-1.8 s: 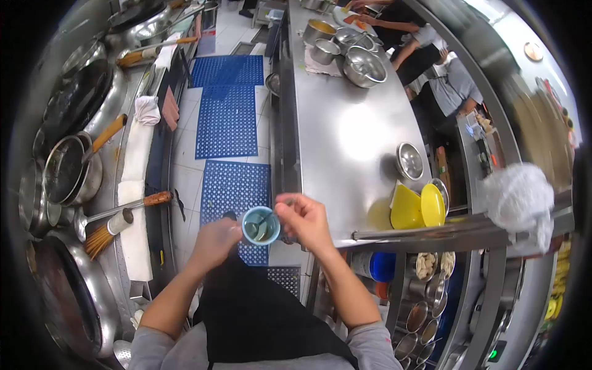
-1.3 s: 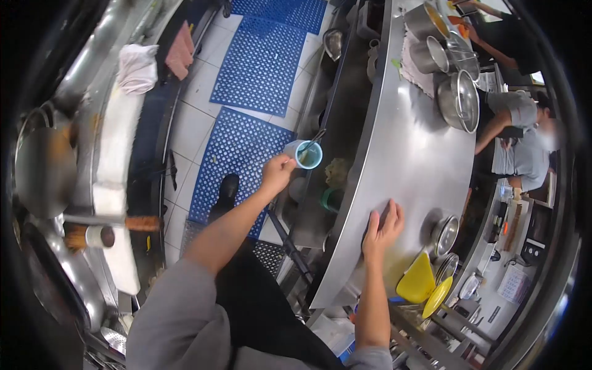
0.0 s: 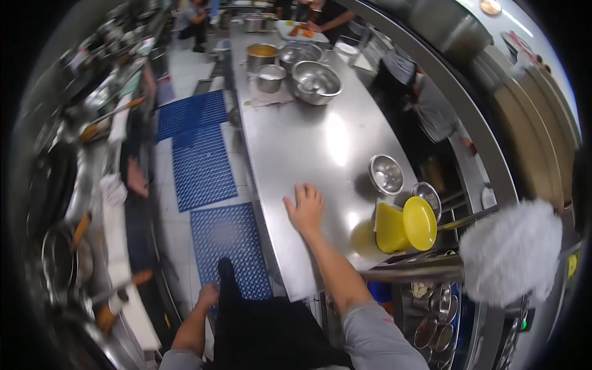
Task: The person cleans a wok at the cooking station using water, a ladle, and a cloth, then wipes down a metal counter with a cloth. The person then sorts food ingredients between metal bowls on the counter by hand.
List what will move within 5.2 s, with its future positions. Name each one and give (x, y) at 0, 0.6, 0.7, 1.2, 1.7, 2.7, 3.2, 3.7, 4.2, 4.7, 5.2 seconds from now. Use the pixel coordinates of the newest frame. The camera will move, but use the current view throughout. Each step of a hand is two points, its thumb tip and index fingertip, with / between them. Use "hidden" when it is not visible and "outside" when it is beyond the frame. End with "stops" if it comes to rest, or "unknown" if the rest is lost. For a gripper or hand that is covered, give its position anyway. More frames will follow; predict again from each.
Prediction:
yellowish rag: hidden hidden hidden hidden (187, 367) (187, 367) (194, 360) (193, 339) (199, 361) (195, 360) (191, 358)
left hand: (217, 292)/(217, 289) (207, 340)/(207, 342) (206, 329)/(207, 330) (253, 342)/(252, 338) (229, 357)/(228, 354) (197, 366)/(196, 367) (208, 366)/(210, 361) outside outside outside outside
right hand: (285, 202)/(298, 186) (263, 285)/(266, 265) (263, 286)/(266, 267) (266, 284)/(270, 269) (264, 285)/(264, 273) (262, 280)/(255, 272) (195, 360)/(200, 358) (223, 335)/(217, 329) (220, 363)/(217, 357) (209, 343)/(211, 335) (228, 319)/(233, 311)

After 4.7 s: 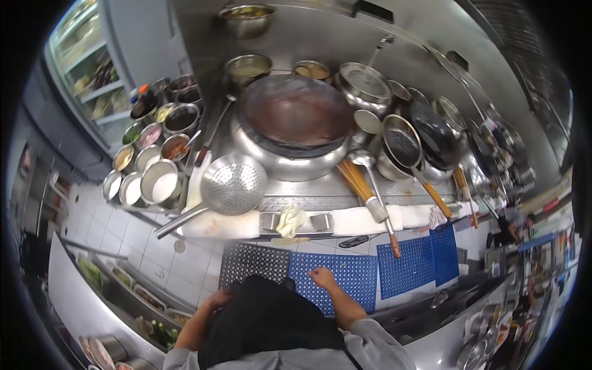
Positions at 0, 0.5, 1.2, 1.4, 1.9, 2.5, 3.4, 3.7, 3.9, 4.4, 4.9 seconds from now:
mesh strainer with wooden handle: (402, 143) (402, 143) (402, 143) (402, 143) (402, 143) (402, 143) (401, 142) (395, 139) (407, 111) (394, 72) (417, 104)
left hand: (234, 298)/(235, 296) (230, 293)/(229, 291) (236, 303)/(233, 298) (239, 303)/(239, 297) (243, 305)/(241, 301) (247, 297)/(247, 294) (244, 268)/(243, 270) (250, 265)/(248, 265) (262, 268)/(262, 269) (255, 302)/(247, 299) (256, 284)/(255, 285)
right hand: (309, 273)/(313, 275) (322, 294)/(326, 300) (321, 290)/(323, 292) (324, 293)/(325, 294) (325, 288)/(327, 289) (331, 293)/(332, 294) (431, 218)/(438, 213) (422, 206)/(423, 201) (426, 174)/(425, 173) (416, 98)/(422, 94) (429, 172)/(431, 162)

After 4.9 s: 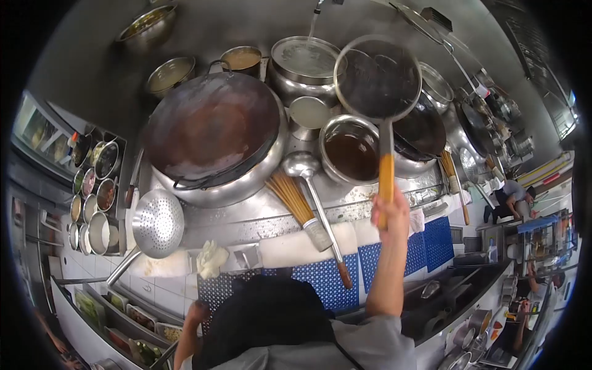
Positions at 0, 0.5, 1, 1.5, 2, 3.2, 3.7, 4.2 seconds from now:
mesh strainer with wooden handle: (377, 79) (362, 137) stops
long steel ladle: (319, 211) (319, 211) (324, 209) (326, 183) (278, 71) (247, 58) (322, 181) (325, 205)
left hand: (208, 309)/(208, 310) (203, 310)/(204, 310) (189, 312)/(191, 309) (193, 313)/(195, 312) (196, 306)/(197, 300) (188, 307)/(190, 306) (162, 246)/(163, 236) (207, 188)/(202, 188)
right hand: (379, 199)/(386, 177) (392, 242)/(395, 236) (332, 267)/(342, 253) (310, 257)/(312, 246) (276, 104)/(280, 106) (235, 104)/(247, 81) (318, 262)/(329, 236) (334, 266)/(340, 245)

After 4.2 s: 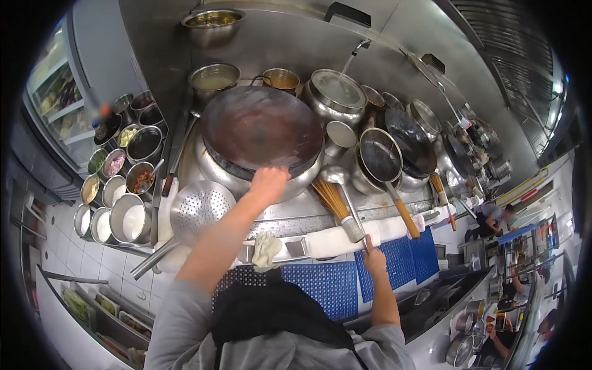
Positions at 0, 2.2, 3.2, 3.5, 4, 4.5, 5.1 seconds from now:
small steel pot: (280, 80) (278, 83) (285, 69) (292, 27) (291, 23) (285, 77) hidden
left hand: (289, 176)/(280, 176) (205, 367)/outside (187, 356)/(175, 351) (185, 347)/(172, 341) (196, 363)/(186, 362) (204, 365)/(193, 369) (148, 236)/(148, 216)
right hand: (365, 254)/(370, 236) (292, 87)/(293, 88) (282, 60)/(283, 61) (287, 30)/(289, 29) (292, 26)/(295, 26) (296, 70)/(296, 73) (367, 130)/(369, 142)

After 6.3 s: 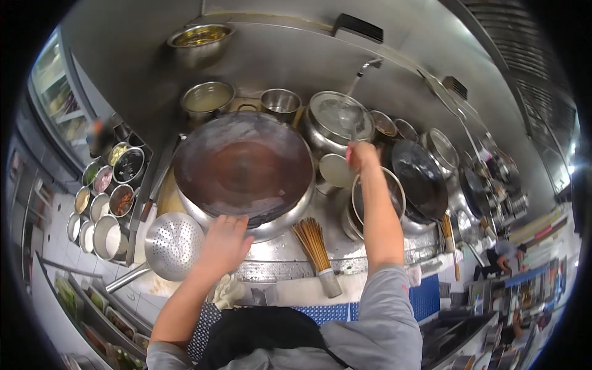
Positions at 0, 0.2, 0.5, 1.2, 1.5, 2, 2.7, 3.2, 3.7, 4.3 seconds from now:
crumpled white cloth: (228, 291) (228, 291) (228, 291) (228, 291) (228, 291) (228, 291) (228, 291) (228, 291) (228, 291) (225, 278)
long steel ladle: (354, 134) (348, 121) (318, 95) (350, 122) (319, 95) (290, 106) (363, 137) (347, 123) (330, 85) (357, 138)
left hand: (250, 240)/(243, 221) (257, 232)/(250, 225) (251, 234)/(249, 217) (119, 298)/(113, 289) (122, 309)/(116, 300) (140, 289)/(140, 296) (242, 228)/(232, 228) (239, 229)/(231, 228) (202, 246)/(196, 230) (227, 288)/(219, 267)
right hand: (349, 147)/(350, 151) (361, 120)/(361, 124) (324, 101)/(323, 105) (354, 118)/(355, 119) (321, 93)/(323, 96) (293, 124)/(294, 125) (356, 172)/(363, 159) (356, 119)/(357, 122) (324, 112)/(323, 111) (359, 138)/(360, 141)

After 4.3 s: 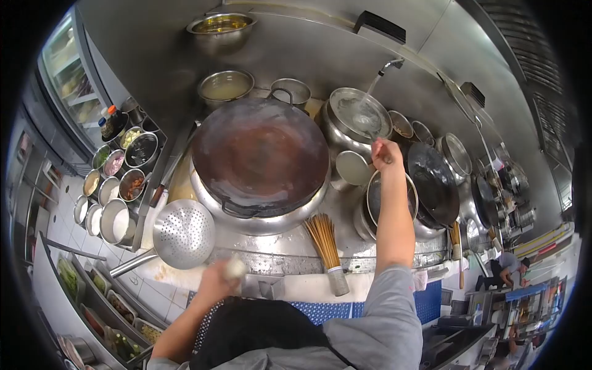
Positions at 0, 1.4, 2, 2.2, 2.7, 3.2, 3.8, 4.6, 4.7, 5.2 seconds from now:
crumpled white cloth: (233, 269) (218, 207) (236, 217) (239, 217) (238, 217) (237, 220) (237, 220) (192, 259) (182, 261) (178, 266)
long steel ladle: (375, 137) (376, 130) (334, 86) (344, 94) (374, 132) (328, 82) (319, 110) (364, 118) (353, 98) (367, 107)
small steel pot: (290, 93) (290, 93) (290, 93) (290, 93) (290, 93) (290, 93) (302, 99) stops
left hand: (236, 280)/(229, 258) (221, 201)/(223, 200) (235, 206)/(237, 204) (239, 207)/(240, 205) (239, 205)/(242, 208) (234, 206)/(240, 210) (235, 206)/(239, 208) (188, 253)/(192, 240) (180, 259)/(182, 244) (175, 262)/(179, 248)
right hand: (378, 138)/(380, 141) (382, 130)/(383, 133) (334, 95)/(336, 98) (345, 119)/(346, 119) (377, 130)/(376, 133) (327, 95)/(328, 98) (329, 129)/(330, 127) (373, 113)/(374, 115) (359, 90)/(360, 92) (372, 131)/(374, 131)

